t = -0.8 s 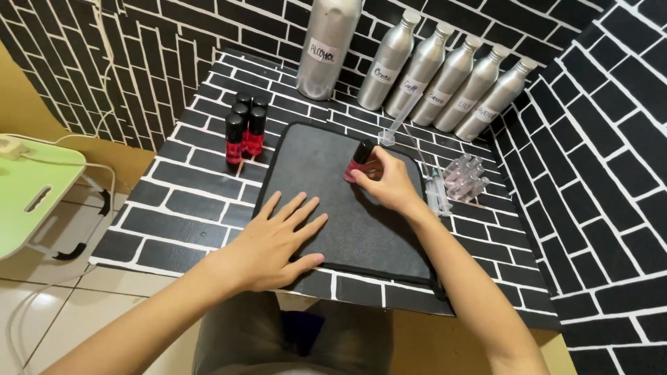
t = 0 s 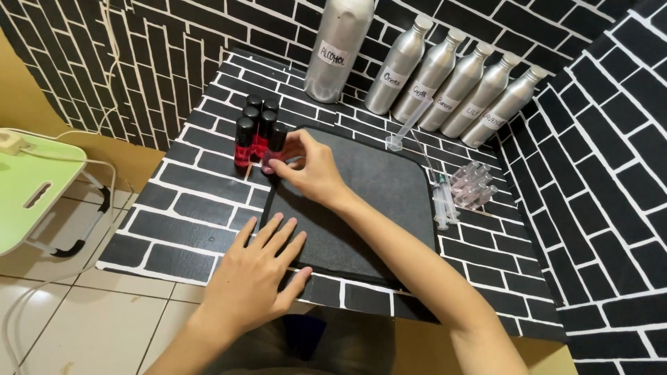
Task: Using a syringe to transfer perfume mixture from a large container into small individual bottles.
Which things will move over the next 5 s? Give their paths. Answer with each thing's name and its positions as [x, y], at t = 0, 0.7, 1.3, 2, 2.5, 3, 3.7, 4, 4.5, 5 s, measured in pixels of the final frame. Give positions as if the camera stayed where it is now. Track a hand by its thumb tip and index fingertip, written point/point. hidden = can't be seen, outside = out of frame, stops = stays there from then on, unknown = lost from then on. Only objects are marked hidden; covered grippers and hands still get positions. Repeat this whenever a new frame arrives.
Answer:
red roll-on bottle with black cap: [274, 148] [263, 146] stops
left hand: [309, 271]/[305, 234] [309, 271]/[304, 235] [323, 267]/[322, 224] [360, 193]/[359, 166] [361, 189]/[361, 166] [362, 190]/[362, 166] [360, 192]/[358, 170] stops
right hand: [271, 165]/[280, 147] [262, 162]/[269, 154] [338, 155]/[342, 152] [373, 177]/[376, 160] [373, 187]/[375, 164] [398, 194]/[398, 184] [425, 184]/[424, 177] [478, 178]/[484, 175] [480, 191]/[486, 190] [480, 191]/[487, 191]

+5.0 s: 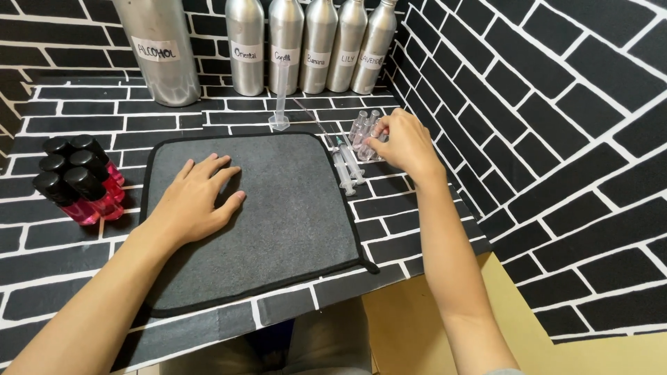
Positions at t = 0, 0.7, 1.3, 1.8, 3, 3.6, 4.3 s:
small clear glass bottle: [368, 147] [259, 207] [248, 215] stops
aluminium bottle labelled Oriental: [246, 45] [246, 45] [246, 45] [246, 45] [244, 36] [212, 93] [218, 134]
left hand: [243, 194]/[239, 171] [242, 194]/[237, 171] [241, 194]/[236, 171] [245, 170]/[237, 150] [265, 66]/[231, 46] [247, 131]/[198, 101] [244, 172]/[201, 135]
right hand: [371, 143]/[377, 140] [258, 204]/[259, 194] [253, 223]/[246, 188] [279, 190]/[280, 182] [287, 195]/[286, 183] [283, 199]/[282, 188] [279, 197]/[277, 188]

